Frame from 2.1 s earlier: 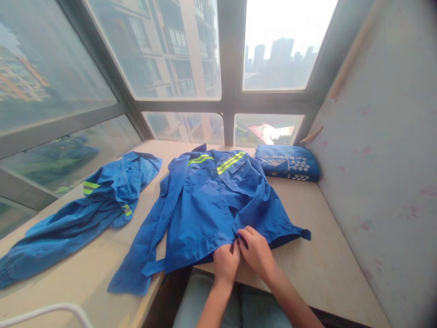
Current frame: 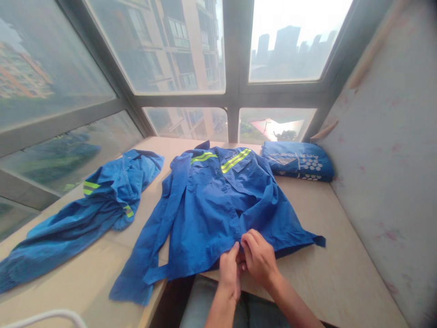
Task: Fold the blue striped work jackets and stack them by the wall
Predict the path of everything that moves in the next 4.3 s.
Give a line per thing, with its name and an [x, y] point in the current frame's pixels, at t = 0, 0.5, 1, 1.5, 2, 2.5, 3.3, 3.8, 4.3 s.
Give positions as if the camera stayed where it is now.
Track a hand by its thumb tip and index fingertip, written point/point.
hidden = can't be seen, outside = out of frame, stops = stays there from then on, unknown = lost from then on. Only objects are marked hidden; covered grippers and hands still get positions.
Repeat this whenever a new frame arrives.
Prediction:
left hand: [241, 241]/[245, 248] [242, 242]/[247, 256] [244, 244]/[250, 261] [240, 238]/[244, 237] [234, 222]/[236, 222] [231, 220]/[233, 220] [233, 215]/[232, 215] stops
right hand: [245, 241]/[242, 248] [244, 239]/[243, 245] [246, 237]/[247, 245] [249, 247]/[250, 254] [245, 222]/[243, 223] [254, 225]/[257, 228] [261, 213]/[259, 215] [237, 209]/[233, 207] [242, 215]/[237, 212]

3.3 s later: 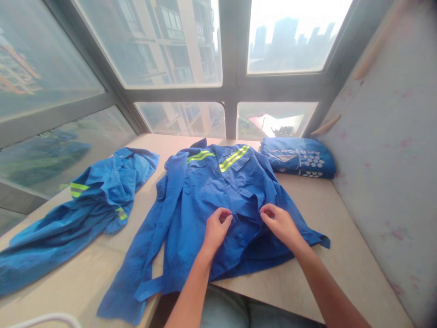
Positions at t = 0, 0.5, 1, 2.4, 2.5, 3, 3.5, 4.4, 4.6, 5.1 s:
left hand: [232, 216]/[232, 215] [231, 216]/[233, 215] [232, 217]/[232, 216] [233, 219]/[233, 217] [234, 218]/[233, 218] [233, 217]/[232, 218] [234, 217]/[231, 217] [231, 224]/[233, 224] [233, 227]/[232, 222] [218, 277]/[220, 257]
right hand: [262, 214]/[259, 215] [236, 210]/[233, 208] [242, 216]/[237, 212] [238, 218]/[233, 217] [237, 218]/[233, 217] [237, 218]/[233, 218] [238, 216]/[234, 220] [238, 221]/[236, 224] [240, 222]/[239, 226] [271, 257]/[261, 249]

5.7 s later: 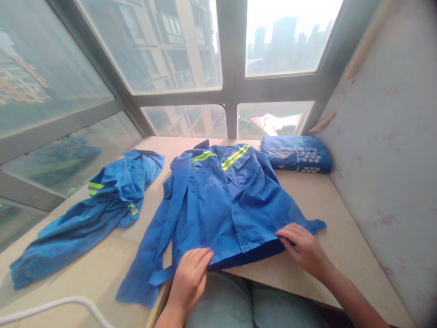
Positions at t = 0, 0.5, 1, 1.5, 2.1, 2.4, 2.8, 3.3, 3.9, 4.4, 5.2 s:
left hand: [199, 266]/[213, 254] [173, 269]/[176, 249] [162, 265]/[166, 251] [159, 276]/[167, 255] [148, 280]/[162, 259] [202, 220]/[207, 215] [229, 194]/[228, 191] [223, 194]/[226, 194] [225, 194]/[228, 193] [225, 197]/[228, 195] [222, 196]/[226, 195]
right hand: [284, 238]/[276, 235] [311, 233]/[301, 223] [320, 228]/[313, 219] [321, 229]/[314, 218] [319, 232]/[309, 219] [246, 197]/[239, 197] [236, 188]/[237, 186] [228, 170]/[225, 172] [232, 196]/[237, 198] [227, 182]/[228, 182] [226, 196]/[225, 194]

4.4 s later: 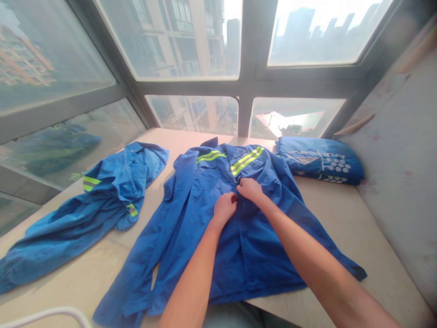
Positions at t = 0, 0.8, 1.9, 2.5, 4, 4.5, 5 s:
right hand: [238, 185]/[238, 186] [237, 203]/[236, 199] [241, 201]/[235, 198] [242, 206]/[235, 201] [239, 199]/[237, 200] [239, 197]/[238, 199] [236, 193]/[240, 199]

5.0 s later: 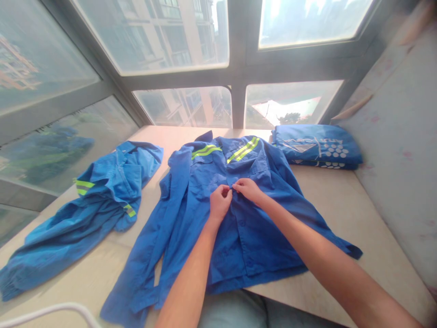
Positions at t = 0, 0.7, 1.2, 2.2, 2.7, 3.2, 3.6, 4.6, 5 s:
blue work jacket with yellow stripes: [226, 214] [228, 222] stops
left hand: [231, 191]/[232, 191] [219, 227]/[219, 209] [228, 183]/[232, 179] [228, 180]/[230, 179] stops
right hand: [233, 186]/[237, 192] [270, 209]/[264, 199] [236, 170]/[234, 170] [230, 160]/[226, 159] [234, 176]/[229, 174] [234, 177]/[228, 176] [232, 175]/[229, 176] [232, 176]/[231, 175] [232, 177]/[229, 178]

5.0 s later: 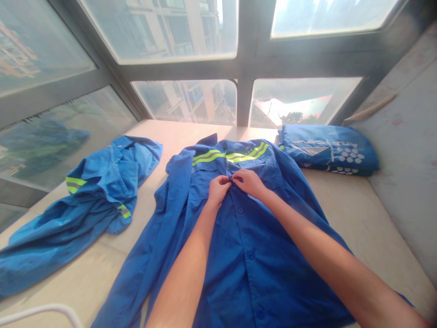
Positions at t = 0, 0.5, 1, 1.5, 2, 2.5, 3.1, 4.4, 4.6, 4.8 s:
left hand: [233, 184]/[231, 180] [233, 183]/[232, 181] [232, 180]/[230, 180] [231, 181]/[232, 180] [220, 164]/[226, 162] [225, 167]/[228, 166] [223, 155]/[223, 153] [226, 156]/[227, 154] stops
right hand: [235, 180]/[232, 181] [237, 181]/[234, 182] [235, 180]/[233, 182] [235, 177]/[236, 184] [230, 158]/[232, 160] [231, 162]/[233, 167] [233, 147]/[231, 149] [229, 154]/[225, 153] stops

